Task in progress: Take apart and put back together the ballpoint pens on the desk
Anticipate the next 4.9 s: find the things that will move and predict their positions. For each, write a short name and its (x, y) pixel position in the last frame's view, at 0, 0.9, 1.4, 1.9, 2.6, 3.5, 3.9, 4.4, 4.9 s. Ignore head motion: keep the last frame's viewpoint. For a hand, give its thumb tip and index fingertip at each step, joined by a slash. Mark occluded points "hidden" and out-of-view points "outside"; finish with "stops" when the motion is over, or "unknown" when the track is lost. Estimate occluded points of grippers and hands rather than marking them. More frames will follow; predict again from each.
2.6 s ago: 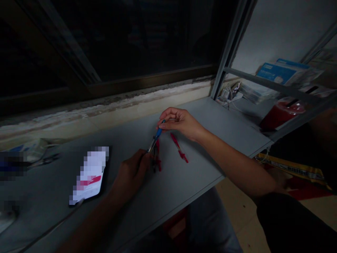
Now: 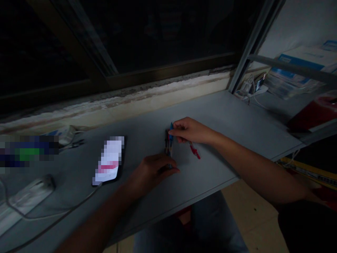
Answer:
blue ballpoint pen: (171, 142) (175, 141) (178, 141) (188, 138) (186, 145) stops
red ballpoint pen: (170, 148) (170, 148) (170, 148) (170, 148) (166, 141) (171, 139) (166, 136) (165, 139) (167, 134)
left hand: (178, 171)/(175, 170) (177, 170)/(175, 166) (179, 170)/(176, 167) (175, 158)/(170, 155) (163, 151)/(161, 157) (165, 147)/(165, 164) (159, 143)/(159, 164) (159, 143)/(159, 160) (159, 144)/(165, 151)
right hand: (165, 135)/(177, 137) (168, 133)/(176, 137) (168, 135)/(177, 138) (180, 128)/(186, 131) (178, 138)/(183, 140) (164, 126)/(182, 135) (168, 135)/(172, 130) (172, 129)/(174, 126) (175, 131)/(174, 121)

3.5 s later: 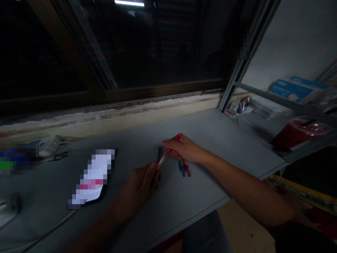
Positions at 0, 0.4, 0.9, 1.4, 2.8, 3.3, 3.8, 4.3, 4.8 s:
red ballpoint pen: (165, 155) (160, 153) (158, 155) (161, 150) (160, 152) (159, 156) (169, 163) stops
left hand: (158, 164)/(157, 182) (152, 160)/(151, 182) (153, 159)/(150, 178) (152, 160)/(158, 168) (155, 162)/(156, 165) (153, 162)/(155, 160) (167, 188)/(171, 178) (171, 199)/(168, 191) (171, 197)/(167, 189)
right hand: (159, 142)/(176, 151) (162, 152)/(167, 147) (166, 145)/(169, 142) (169, 147)/(169, 138) (165, 144)/(172, 145) (164, 142)/(177, 151) (163, 140)/(176, 149) (158, 153)/(171, 157) (157, 158)/(172, 163)

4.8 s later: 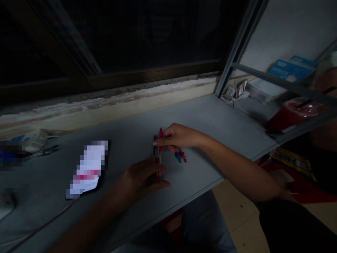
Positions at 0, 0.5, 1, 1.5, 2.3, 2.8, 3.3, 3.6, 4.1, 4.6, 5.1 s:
black ballpoint pen: (155, 151) (155, 151) (155, 151) (149, 153) (155, 161) (147, 157) (150, 157) (151, 155) (153, 151) (152, 154) (153, 156)
left hand: (167, 182)/(163, 175) (168, 180)/(164, 175) (171, 182)/(171, 170) (155, 161)/(156, 151) (147, 173)/(152, 167) (142, 167)/(150, 170) (144, 168)/(152, 170) (144, 168)/(152, 171) (145, 170)/(152, 173) stops
right hand: (151, 146)/(167, 150) (150, 146)/(166, 150) (155, 139)/(168, 150) (158, 151)/(166, 154) (157, 143)/(172, 163) (152, 149)/(163, 152) (163, 147)/(169, 141) (166, 144)/(172, 141) (174, 133)/(178, 129) (167, 142)/(170, 138) (164, 153)/(169, 148)

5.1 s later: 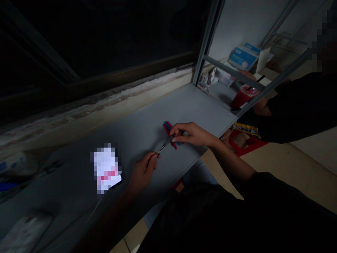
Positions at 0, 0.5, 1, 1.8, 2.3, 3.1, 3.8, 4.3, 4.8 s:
black ballpoint pen: (165, 144) (166, 147) (167, 149) (165, 147) (162, 146) (158, 149) (164, 148) stops
left hand: (156, 156)/(160, 159) (157, 158)/(159, 166) (158, 159)/(161, 163) (158, 159)/(160, 160) (160, 159)/(160, 163) (165, 165)/(167, 158) (169, 163)/(171, 161) stops
right hand: (171, 141)/(171, 137) (171, 142)/(175, 143) (173, 137)/(175, 142) (166, 138)/(176, 145) (161, 138)/(164, 142) (146, 140)/(157, 141) (152, 138)/(165, 139) (155, 139)/(165, 137) (154, 141)/(164, 139)

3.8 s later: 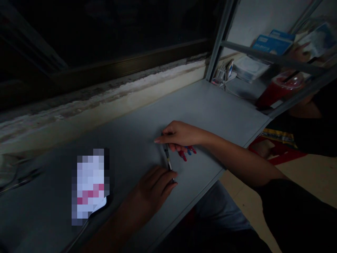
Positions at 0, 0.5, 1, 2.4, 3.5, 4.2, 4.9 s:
blue ballpoint pen: (189, 151) (189, 151) (189, 151) (169, 145) (169, 158) stops
red ballpoint pen: (192, 149) (192, 149) (192, 149) (173, 146) (171, 143) (166, 144) (159, 150)
black ballpoint pen: (168, 159) (170, 155) (169, 157) (160, 162) stops
left hand: (175, 183)/(178, 179) (172, 181)/(179, 177) (173, 183)/(181, 179) (166, 172)/(167, 161) (171, 176)/(177, 164) (170, 177)/(176, 166) (162, 169)/(155, 159)
right hand: (152, 144)/(170, 146) (155, 146)/(171, 143) (153, 149)/(169, 145) (168, 141)/(175, 139) (161, 134)/(174, 138) (154, 142)/(164, 147) (150, 148)/(166, 153)

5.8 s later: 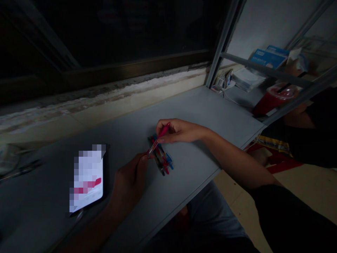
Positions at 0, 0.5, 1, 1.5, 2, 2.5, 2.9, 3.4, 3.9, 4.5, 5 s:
red ballpoint pen: (157, 142) (156, 141) (157, 137) (159, 133) (156, 137) (156, 144) (159, 141) (157, 146) (157, 149) (160, 158) (160, 159)
left hand: (146, 158)/(153, 159) (146, 158)/(152, 158) (146, 157)/(152, 159) (146, 157)/(151, 163) (147, 157)/(152, 162) (149, 158)/(153, 161) (148, 158)/(153, 161) (149, 159)/(153, 162) (160, 171)/(159, 155) (170, 187)/(170, 186) (169, 185)/(166, 187)
right hand: (155, 143)/(162, 140) (159, 136)/(162, 130) (165, 125)/(163, 117) (164, 112)/(165, 108) (160, 119)/(162, 116) (157, 125)/(166, 130) (159, 122)/(170, 132) (157, 133)/(169, 138) (155, 138)/(166, 139) (152, 147)/(164, 149) (154, 150)/(165, 149)

